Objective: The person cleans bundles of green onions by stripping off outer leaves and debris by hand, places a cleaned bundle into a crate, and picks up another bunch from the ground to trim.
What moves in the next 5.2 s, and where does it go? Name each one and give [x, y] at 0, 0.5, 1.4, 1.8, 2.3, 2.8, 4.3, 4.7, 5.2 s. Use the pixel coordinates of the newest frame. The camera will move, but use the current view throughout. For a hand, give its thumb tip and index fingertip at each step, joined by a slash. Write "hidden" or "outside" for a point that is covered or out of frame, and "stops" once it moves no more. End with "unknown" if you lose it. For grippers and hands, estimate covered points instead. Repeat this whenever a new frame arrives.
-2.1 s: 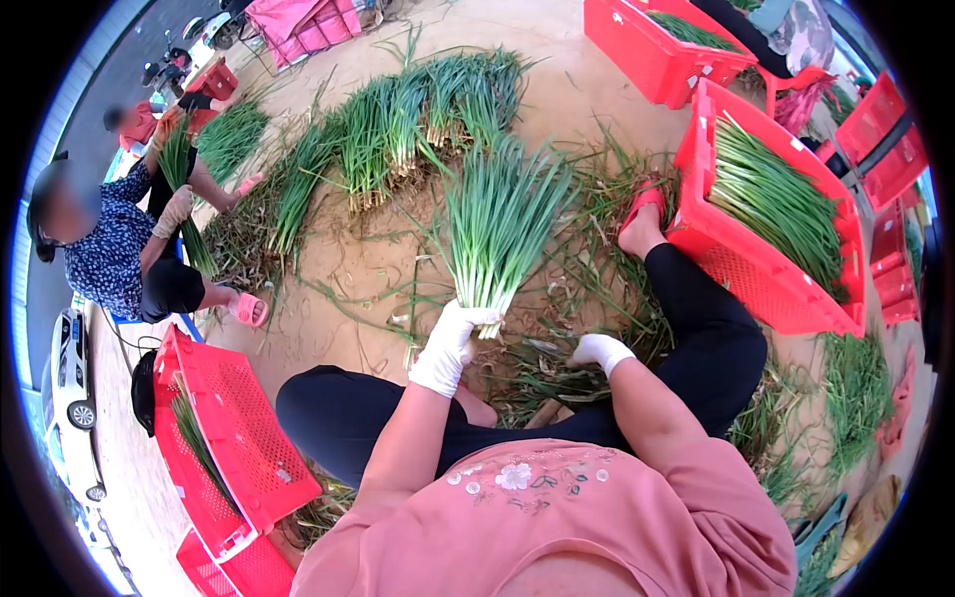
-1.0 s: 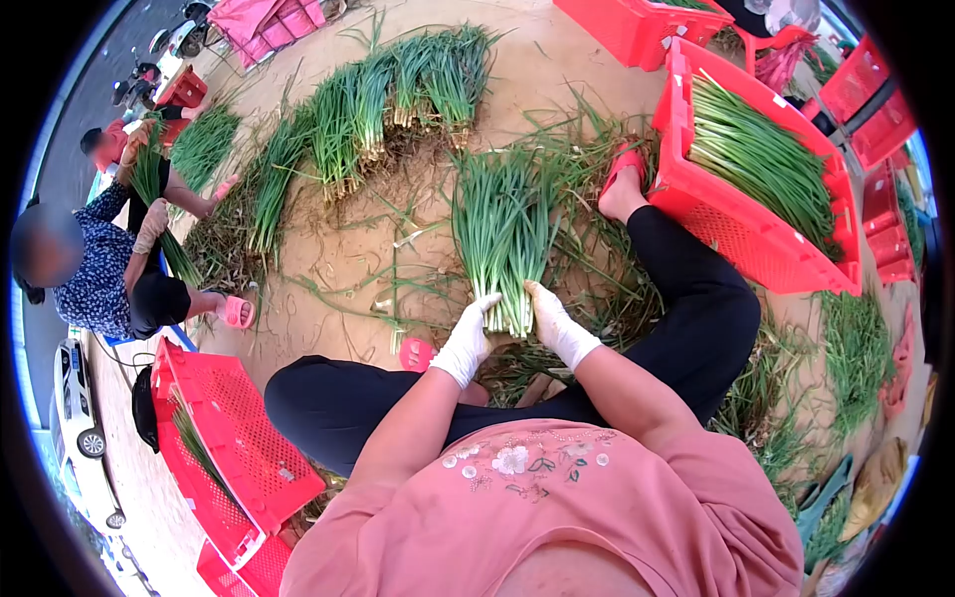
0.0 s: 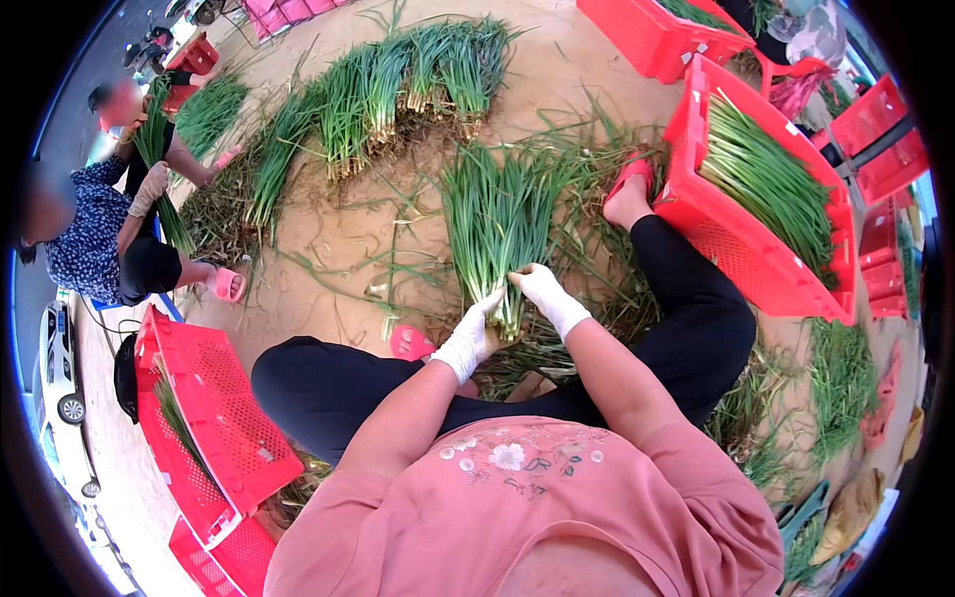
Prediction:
left hand: [497, 289]/[512, 294] [501, 317]/[506, 303] [508, 319]/[512, 301] [508, 308]/[513, 296] [507, 312]/[510, 297] [504, 310]/[504, 302] [501, 294]/[514, 294] [507, 300]/[515, 299] [496, 285]/[514, 288]
right hand: [511, 276]/[517, 274] [520, 288]/[517, 289] [490, 285]/[503, 288] [517, 282]/[529, 280] [502, 280]/[510, 273] [511, 264]/[514, 257] [507, 272]/[522, 276] [493, 267]/[495, 267] [535, 271]/[529, 269]

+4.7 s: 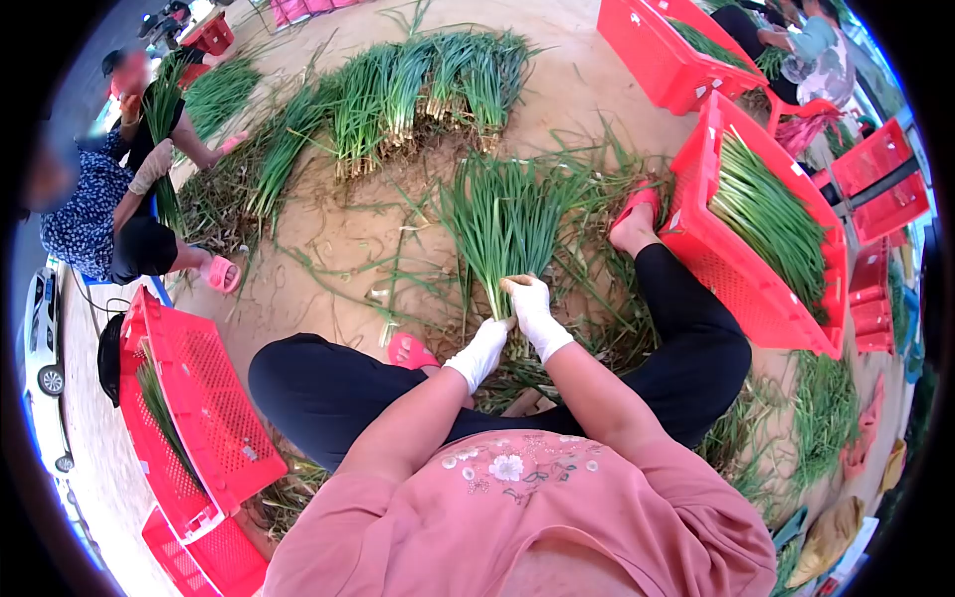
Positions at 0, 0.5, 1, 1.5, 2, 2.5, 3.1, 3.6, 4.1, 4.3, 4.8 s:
bunch of green onions: [504, 242] [507, 248] [510, 244] [504, 248] [502, 255] [490, 251] [444, 239] [453, 247] [396, 239] [404, 217] [445, 261]
left hand: [513, 316]/[520, 316] [507, 301]/[523, 306] [516, 315]/[521, 314] [504, 314]/[516, 313] [524, 330]/[527, 321] [509, 338]/[510, 328] [391, 408]/[392, 379] [377, 414]/[381, 389] [370, 400]/[368, 367] [417, 370]/[418, 337] [478, 353]/[473, 344]
right hand: [502, 283]/[504, 283] [545, 291]/[539, 288] [620, 265]/[608, 252] [539, 293]/[521, 298] [523, 296]/[500, 307] [507, 301]/[482, 319] [697, 175]/[693, 172] [594, 226]/[595, 225] [634, 222]/[631, 240] [547, 268]/[537, 282] [369, 328]/[376, 323]

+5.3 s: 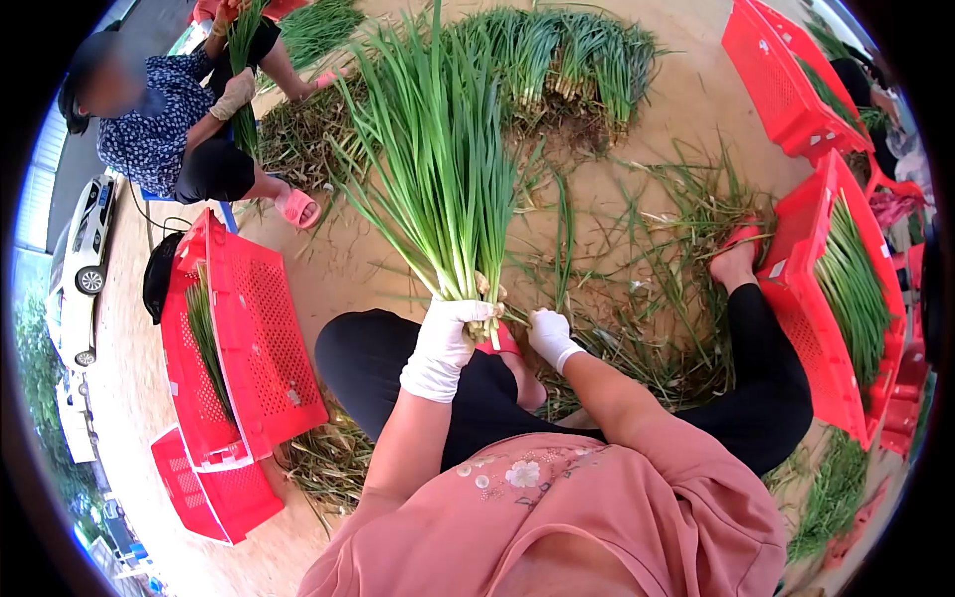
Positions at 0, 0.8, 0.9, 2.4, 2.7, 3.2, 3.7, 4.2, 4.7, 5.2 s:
bunch of green onions: [445, 187] [607, 216] [603, 235] [685, 217] [666, 235] [646, 213] [669, 215] [693, 266] [691, 264] [644, 255]
left hand: [492, 310]/[481, 287] [603, 335]/[603, 317] [602, 338]/[603, 323] [642, 365]/[640, 332] [627, 369]/[638, 339] [588, 358]/[598, 325] [582, 378]/[601, 344] [592, 394]/[612, 369] [592, 386]/[602, 365] [554, 343]/[564, 315]
right hand: [526, 330]/[535, 324] [612, 325]/[604, 306] [609, 328]/[601, 309] [623, 341]/[619, 301] [704, 311]/[676, 281] [770, 267]/[758, 262] [864, 209]/[856, 181] [795, 220]/[785, 211] [815, 249]/[816, 249] [769, 187]/[747, 167]

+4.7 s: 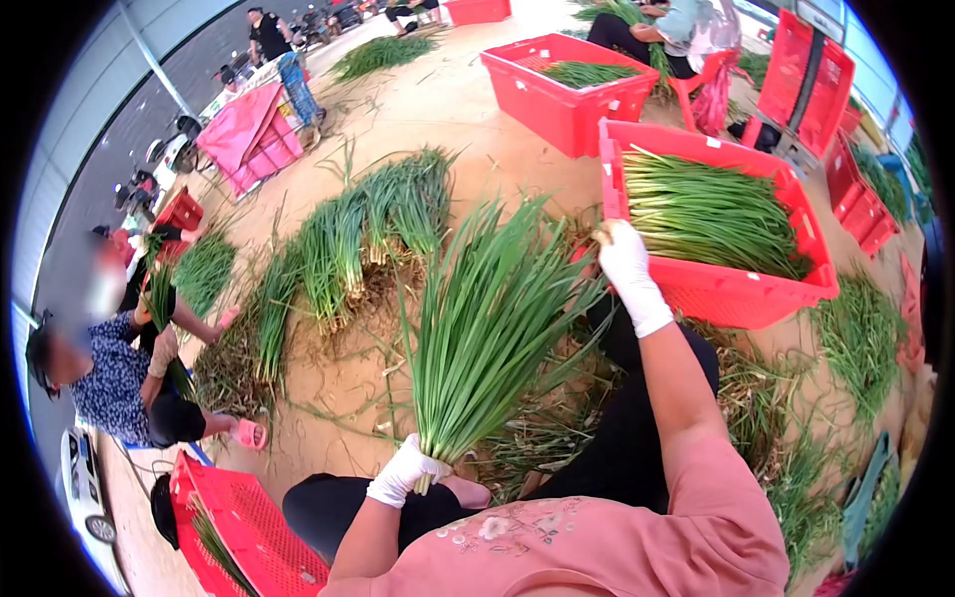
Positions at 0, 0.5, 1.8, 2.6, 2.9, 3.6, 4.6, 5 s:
bunch of green onions: [477, 343] [453, 358] [483, 362] [444, 370] [357, 339] [430, 291] [446, 317] [450, 323]
left hand: [449, 471]/[454, 453] [426, 454]/[422, 432] [415, 464]/[414, 437] [367, 457]/[363, 425] [317, 427]/[299, 378] [455, 413]/[421, 381] [428, 422]/[399, 394] [424, 426]/[397, 398]
right hand: [597, 233]/[603, 231] [441, 266]/[440, 258] [567, 248]/[570, 247] [554, 243]/[557, 233] [438, 429]/[447, 401] [441, 407]/[424, 386] [523, 267]/[526, 266] [599, 215]/[595, 225]

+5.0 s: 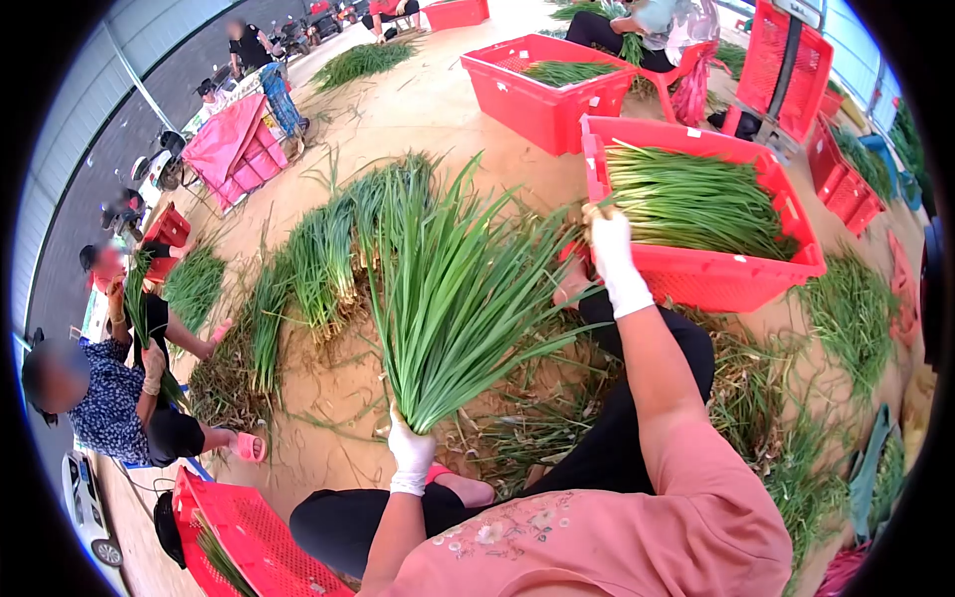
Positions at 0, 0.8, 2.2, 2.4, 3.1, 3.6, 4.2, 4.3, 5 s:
bunch of green onions: [445, 321] [428, 325] [453, 327] [451, 329] [387, 327] [367, 345] [334, 328] [348, 315] [373, 347]
left hand: [425, 425]/[396, 398] [415, 428]/[390, 401] [420, 426]/[391, 400] [416, 429]/[388, 399] [334, 430]/[305, 396] [313, 438]/[282, 406] [344, 439]/[324, 411] [398, 439]/[387, 417] [431, 391]/[405, 366]
right hand: [585, 206]/[582, 217] [574, 226]/[568, 220] [550, 226]/[549, 236] [537, 229]/[520, 253] [581, 222]/[574, 227] [515, 284]/[507, 287] [505, 341]/[495, 338] [447, 433]/[436, 407] [431, 436]/[420, 383]

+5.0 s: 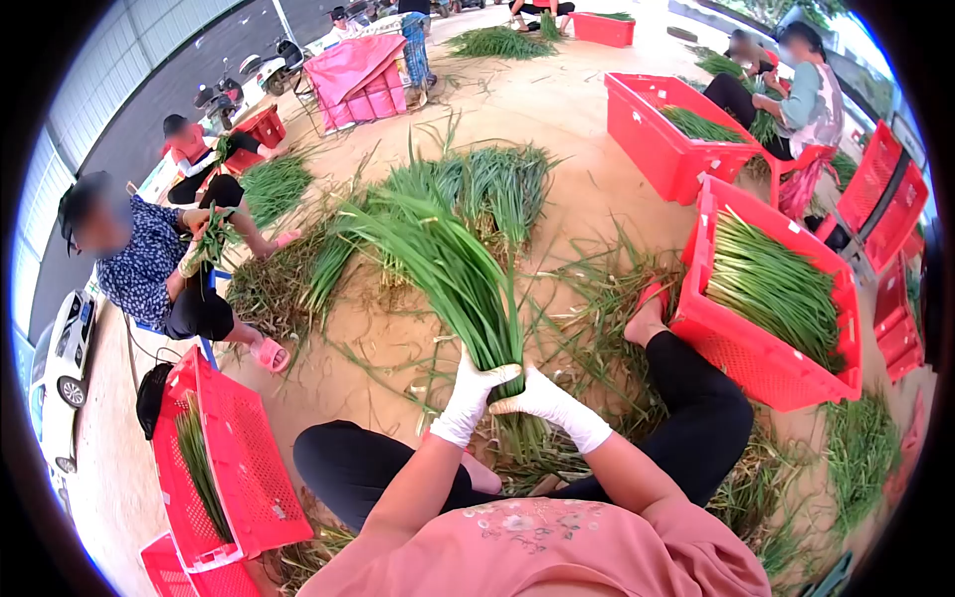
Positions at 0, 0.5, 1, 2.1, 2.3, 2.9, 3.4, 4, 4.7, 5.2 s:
bunch of green onions: [470, 306] [507, 291] [512, 309] [552, 312] [557, 311] [564, 316] [563, 314] [572, 320] [593, 334] [603, 348]
left hand: [513, 366]/[492, 335] [539, 379]/[495, 330] [534, 378]/[529, 358] [552, 397]/[556, 368] [555, 398]/[561, 374] [557, 399]/[563, 369] [549, 407]/[562, 371] [557, 410]/[570, 369] [558, 412]/[567, 386] [553, 405]/[560, 382]
right hand: [491, 409]/[498, 356] [499, 414]/[500, 377] [531, 381]/[554, 350] [673, 273]/[664, 269] [652, 286]/[642, 279] [683, 269]/[665, 272] [712, 264]/[703, 274] [688, 278]/[693, 265] [707, 269]/[708, 269] [741, 270]/[736, 273]

